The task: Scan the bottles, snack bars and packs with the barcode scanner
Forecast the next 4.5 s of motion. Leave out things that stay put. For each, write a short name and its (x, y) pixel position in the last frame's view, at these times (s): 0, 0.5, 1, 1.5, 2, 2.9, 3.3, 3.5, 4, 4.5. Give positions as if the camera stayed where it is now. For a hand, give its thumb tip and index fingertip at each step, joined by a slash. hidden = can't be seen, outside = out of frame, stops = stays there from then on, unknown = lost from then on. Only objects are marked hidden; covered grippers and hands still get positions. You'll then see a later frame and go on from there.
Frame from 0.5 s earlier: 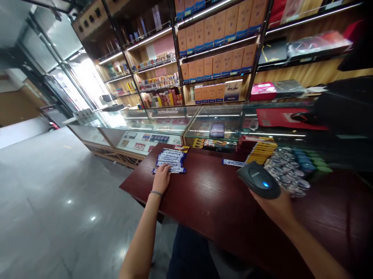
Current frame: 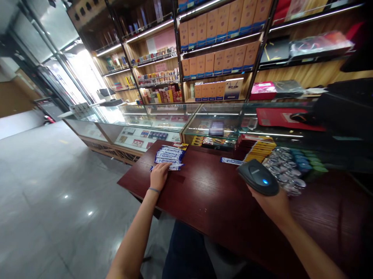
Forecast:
gray handheld barcode scanner: (259, 177) (268, 176) (263, 173) (252, 178) (280, 171) (307, 173) (308, 173) (304, 172) (264, 177) (233, 187)
blue and white snack bar: (170, 166) (204, 152) (218, 150) (217, 151) (222, 153) (241, 163) (241, 163) (243, 163) (238, 163) (238, 163)
left hand: (168, 168)/(173, 164) (206, 153)/(204, 152) (217, 154)/(217, 150) (215, 155)/(216, 151) (217, 158)/(221, 150) (232, 166)/(242, 165) (233, 165)/(242, 164) (230, 165)/(237, 161) (186, 167)/(191, 161) (168, 172)/(169, 165)
right hand: (247, 183)/(252, 180) (255, 180)/(262, 172) (259, 181)/(265, 170) (253, 187)/(252, 175) (268, 177)/(278, 170) (283, 174)/(292, 174) (284, 174)/(294, 173) (283, 175)/(291, 176) (254, 181)/(262, 173) (240, 192)/(235, 183)

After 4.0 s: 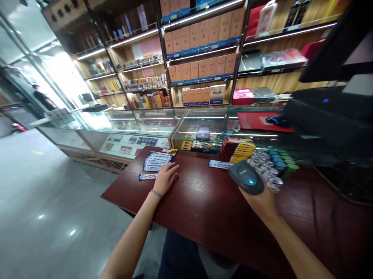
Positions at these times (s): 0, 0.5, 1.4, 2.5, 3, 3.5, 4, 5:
gray handheld barcode scanner: (247, 177) (221, 189) (227, 185) (237, 181) (252, 175) (272, 171) (270, 172) (241, 179)
blue and white snack bar: (153, 176) (154, 176) (174, 170) (199, 160) (201, 157) (224, 169) (225, 166) (222, 167)
left hand: (175, 173)/(179, 166) (157, 180)/(157, 172) (170, 169)/(171, 175) (199, 157)/(201, 158) (202, 159)/(202, 154) (221, 171)/(225, 171) (222, 169)/(228, 169) (167, 173)/(172, 167)
right hand: (239, 182)/(245, 174) (227, 194)/(222, 185) (229, 189)/(228, 179) (238, 187)/(238, 173) (245, 181)/(253, 171) (258, 176)/(271, 172) (257, 176)/(271, 170) (234, 184)/(241, 177)

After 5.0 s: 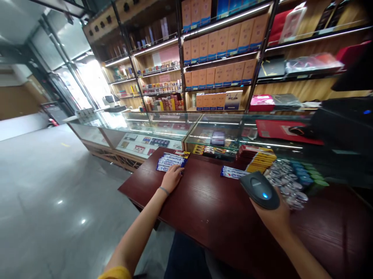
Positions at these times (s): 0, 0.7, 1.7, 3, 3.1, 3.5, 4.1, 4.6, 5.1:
gray handheld barcode scanner: (260, 190) (255, 192) (264, 192) (291, 184) (298, 184) (300, 184) (292, 186) (261, 186) (248, 190)
blue and white snack bar: (168, 168) (169, 168) (210, 160) (230, 169) (241, 175) (241, 175) (245, 178) (235, 177) (235, 177)
left hand: (180, 174)/(185, 170) (171, 171)/(176, 166) (214, 161)/(209, 155) (223, 173)/(229, 170) (227, 178)/(237, 176) (237, 181)/(250, 180) (234, 180)/(243, 175) (181, 174)/(184, 166) (167, 174)/(167, 170)
right hand: (251, 194)/(260, 188) (247, 196)/(255, 188) (258, 194)/(264, 185) (277, 189)/(291, 185) (282, 188)/(295, 187) (283, 187)/(298, 185) (279, 189)/(293, 183) (253, 191)/(261, 184) (243, 197)/(249, 186)

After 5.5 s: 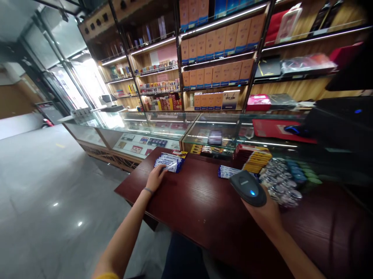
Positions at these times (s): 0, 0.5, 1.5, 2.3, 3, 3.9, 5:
gray handheld barcode scanner: (248, 188) (268, 186) (251, 190) (294, 182) (297, 184) (252, 188) (249, 189)
blue and white snack bar: (165, 167) (206, 162) (214, 169) (240, 175) (239, 178) (231, 180) (231, 180)
left hand: (168, 169)/(167, 167) (206, 160)/(209, 161) (214, 172)/(214, 171) (236, 183)/(241, 181) (238, 185)/(244, 183) (170, 171)/(173, 165) (167, 166)/(169, 168)
right hand: (242, 193)/(248, 185) (256, 190)/(269, 181) (251, 199)/(252, 185) (279, 187)/(290, 181) (281, 188)/(293, 182) (247, 193)/(252, 184) (246, 195)/(249, 185)

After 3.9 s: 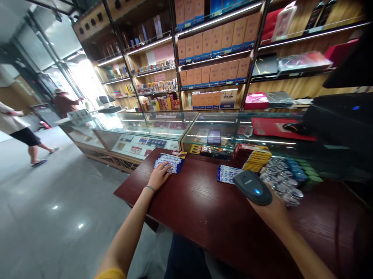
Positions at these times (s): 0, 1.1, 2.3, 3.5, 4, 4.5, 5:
gray handheld barcode scanner: (253, 188) (250, 189) (264, 186) (292, 181) (290, 181) (266, 186) (244, 190)
blue and white snack bar: (166, 169) (170, 168) (220, 163) (236, 184) (235, 185) (231, 184) (231, 184)
left hand: (170, 172)/(173, 166) (167, 167)/(169, 169) (219, 164)/(222, 167) (233, 185)/(241, 185) (234, 186)/(239, 180) (184, 170)/(188, 163) (163, 169)/(167, 163)
right hand: (248, 193)/(253, 184) (247, 195)/(250, 185) (262, 193)/(267, 182) (279, 187)/(292, 183) (279, 187)/(291, 183) (255, 190)/(264, 180) (241, 196)/(243, 188)

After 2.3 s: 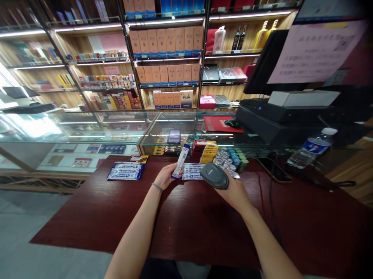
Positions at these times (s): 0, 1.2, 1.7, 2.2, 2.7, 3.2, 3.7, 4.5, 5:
gray handheld barcode scanner: (214, 176) (231, 168) (231, 168) (215, 176) (200, 184) (203, 183) (214, 176) (214, 178) (201, 188)
blue and white snack bar: (181, 161) (196, 178) (196, 179) (193, 179) stops
blue and white snack bar: (123, 177) (123, 177) (123, 177) (123, 177) (123, 177) (124, 179) (160, 159) (165, 167) (159, 165)
left hand: (179, 163)/(182, 166) (193, 181)/(199, 179) (193, 182)/(197, 175) (144, 177)/(148, 168) (119, 181)/(123, 173) (121, 179)/(125, 176) (161, 162)/(162, 164) (163, 163)/(160, 164) (156, 163)/(153, 166)
right hand: (214, 183)/(216, 172) (224, 175)/(232, 169) (224, 175)/(231, 169) (209, 182)/(214, 171) (198, 191)/(199, 182) (201, 188)/(202, 181) (208, 183)/(214, 173) (209, 184)/(213, 174) (206, 195)/(201, 184)

